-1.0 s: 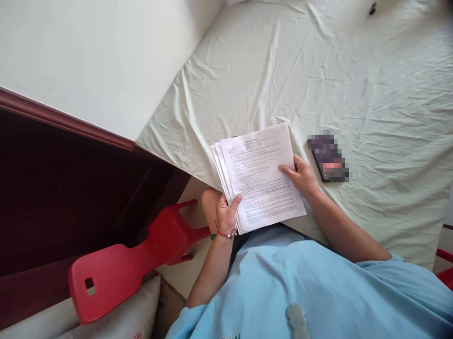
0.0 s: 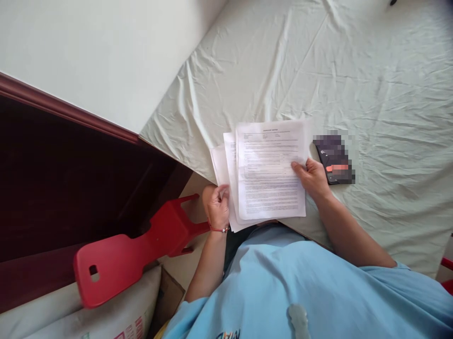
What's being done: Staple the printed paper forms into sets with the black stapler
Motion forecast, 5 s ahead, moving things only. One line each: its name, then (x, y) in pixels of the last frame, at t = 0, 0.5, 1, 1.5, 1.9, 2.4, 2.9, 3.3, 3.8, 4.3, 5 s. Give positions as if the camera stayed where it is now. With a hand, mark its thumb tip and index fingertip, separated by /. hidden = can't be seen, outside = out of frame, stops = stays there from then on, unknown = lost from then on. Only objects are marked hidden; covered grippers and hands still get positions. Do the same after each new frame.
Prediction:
stack of printed paper forms: (263, 174) (265, 175) (264, 175) (262, 179) (262, 178) (264, 177) (265, 178) (268, 177) (265, 181) (262, 185) (266, 180)
left hand: (229, 190)/(224, 185) (232, 188)/(229, 189) (227, 189)/(229, 188) (231, 191)/(230, 192) (230, 190)/(226, 193) (231, 191)/(220, 188) (231, 191)/(218, 181) (234, 188)/(235, 184) (236, 190)/(233, 184) (239, 194)/(220, 180) (228, 192)/(218, 181)
right hand: (292, 163)/(289, 158) (292, 163)/(294, 167) (293, 163)/(291, 158) (287, 167)/(288, 170) (294, 162)/(298, 169) (296, 161)/(297, 166) (296, 162)/(302, 169) (297, 161)/(303, 169) (289, 166)/(298, 174) (290, 167)/(290, 160) (301, 161)/(300, 162)

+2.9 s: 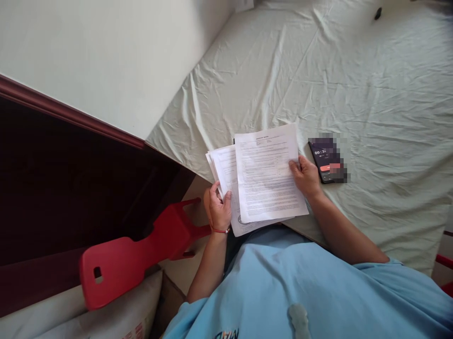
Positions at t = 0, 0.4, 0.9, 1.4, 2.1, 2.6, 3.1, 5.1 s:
stack of printed paper forms: (262, 178) (265, 177) (262, 180) (259, 184) (263, 180) (263, 180) (264, 182) (257, 187)
left hand: (230, 190)/(218, 181) (233, 188)/(234, 184) (234, 189)/(232, 184) (238, 193)/(219, 180) (227, 191)/(218, 181) (231, 191)/(230, 188) (234, 192)/(231, 191) (237, 195)/(239, 189)
right hand: (291, 162)/(297, 169) (292, 161)/(298, 169) (285, 166)/(294, 173) (285, 167)/(286, 161) (296, 161)/(295, 162) (294, 162)/(295, 165) (291, 163)/(292, 166) (277, 173)/(280, 159)

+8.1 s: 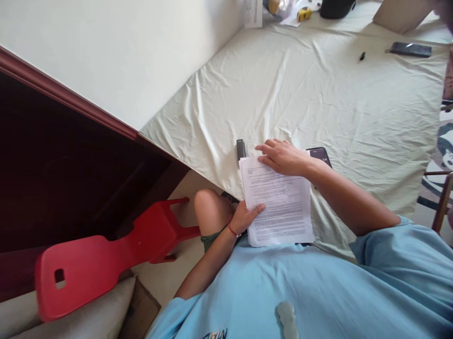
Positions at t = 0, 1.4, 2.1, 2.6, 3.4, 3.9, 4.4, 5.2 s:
stack of printed paper forms: (277, 200) (279, 203) (279, 202) (263, 190) (270, 200) (270, 202) (270, 198) (273, 201)
left hand: (266, 206)/(266, 199) (264, 196)/(267, 192) (263, 195)/(266, 191) (246, 191)/(248, 184) (258, 190)/(259, 185) (249, 184)/(251, 185) (247, 184)/(246, 188) (245, 169)/(247, 172)
right hand: (258, 160)/(255, 156) (250, 164)/(257, 167) (249, 165)/(255, 170) (279, 162)/(279, 144) (256, 160)/(253, 160) (250, 165)/(251, 167) (251, 160)/(251, 163) (248, 162)/(249, 167)

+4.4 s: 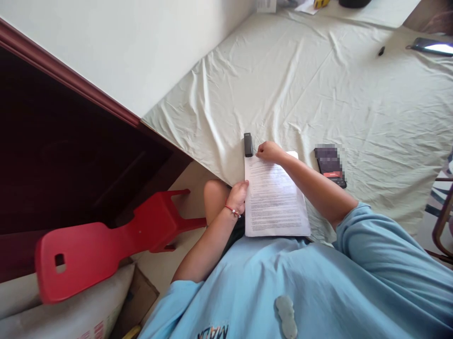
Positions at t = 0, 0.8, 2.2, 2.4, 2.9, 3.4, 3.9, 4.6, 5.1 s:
left hand: (253, 180)/(252, 184) (251, 164)/(254, 167) (252, 172)/(253, 172) (252, 172)/(253, 171) (254, 178)/(253, 178) (242, 184)/(239, 181) (259, 206)/(262, 204) (258, 225)/(262, 222) (257, 225)/(259, 227)
right hand: (258, 155)/(258, 158) (256, 156)/(255, 162) (259, 154)/(245, 154) (260, 157)/(245, 156) (271, 161)/(272, 145) (288, 179)/(286, 176) (299, 176)/(301, 185) (293, 179)/(293, 183) (290, 181)/(292, 184)

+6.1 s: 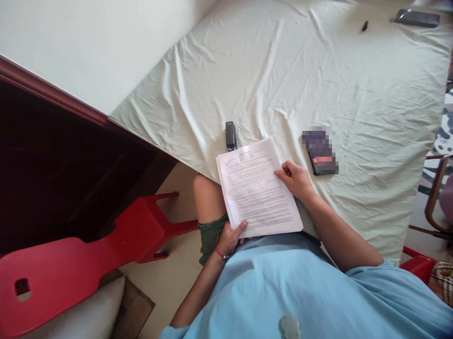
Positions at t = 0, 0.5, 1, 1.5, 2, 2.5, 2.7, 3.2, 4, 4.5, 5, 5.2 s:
stack of printed paper forms: (259, 187) (260, 186) (258, 188) (254, 190) (257, 197) (257, 196) (256, 194) (257, 192) (256, 193) (252, 194) (248, 193) (247, 193)
left hand: (247, 221)/(250, 226) (242, 219)/(247, 227) (231, 222)/(240, 232) (225, 225)/(231, 227) (233, 228)/(233, 229) (231, 227)/(232, 229) (224, 223)/(231, 232) (222, 223)/(231, 229) (225, 225)/(230, 233) (224, 225)/(231, 232) (227, 227)/(232, 235) (227, 227)/(231, 237)
right hand: (276, 171)/(283, 174) (282, 168)/(285, 170) (286, 165)/(288, 167) (286, 167)/(287, 159) (275, 174)/(279, 173) (275, 177)/(277, 177) (279, 174)/(285, 179) (285, 169)/(287, 172) (281, 173)/(286, 178) (272, 176)/(275, 179) (270, 175)/(273, 179) (268, 176)/(271, 179)

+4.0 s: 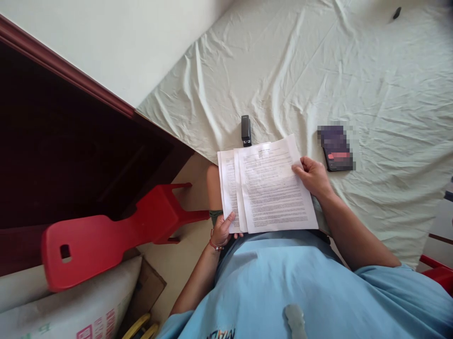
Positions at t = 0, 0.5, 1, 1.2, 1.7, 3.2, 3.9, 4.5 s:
right hand: (293, 167)/(298, 172) (284, 169)/(287, 172) (283, 168)/(285, 173) (280, 169)/(282, 172) (292, 164)/(294, 166) (296, 161)/(297, 163) (296, 161)/(297, 163) (289, 168)/(289, 159)

